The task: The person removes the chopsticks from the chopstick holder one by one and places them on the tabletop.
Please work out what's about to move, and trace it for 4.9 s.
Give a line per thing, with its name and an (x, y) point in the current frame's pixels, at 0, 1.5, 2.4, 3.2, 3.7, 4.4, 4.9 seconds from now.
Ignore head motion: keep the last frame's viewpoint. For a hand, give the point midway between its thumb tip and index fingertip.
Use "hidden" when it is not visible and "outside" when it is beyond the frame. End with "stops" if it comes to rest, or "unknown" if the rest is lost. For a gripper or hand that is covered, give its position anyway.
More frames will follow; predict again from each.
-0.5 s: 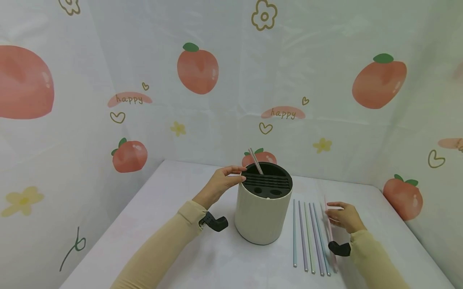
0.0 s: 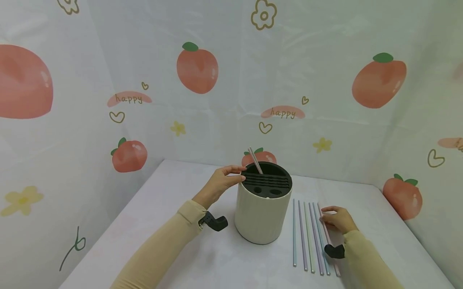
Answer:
pale green chopstick: (256, 161) (256, 161) (256, 161) (268, 158) (306, 131) (341, 202) (336, 237)
right hand: (322, 218) (309, 149) (253, 157) (265, 151) (317, 108) (339, 174) (331, 213)

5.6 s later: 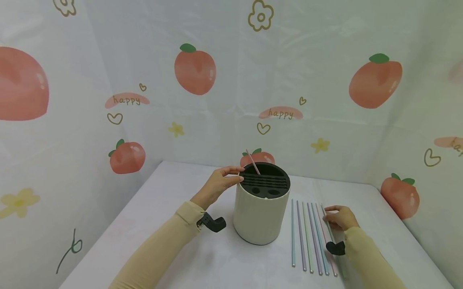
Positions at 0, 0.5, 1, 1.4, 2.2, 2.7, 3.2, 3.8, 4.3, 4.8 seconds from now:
light pink chopstick: (253, 163) (253, 163) (253, 163) (253, 163) (253, 163) (259, 161) (307, 127) (339, 194) (341, 230) (340, 239)
right hand: (326, 217) (325, 218) (325, 208) (311, 155) (251, 164) (257, 159) (315, 114) (339, 169) (335, 212) (333, 220)

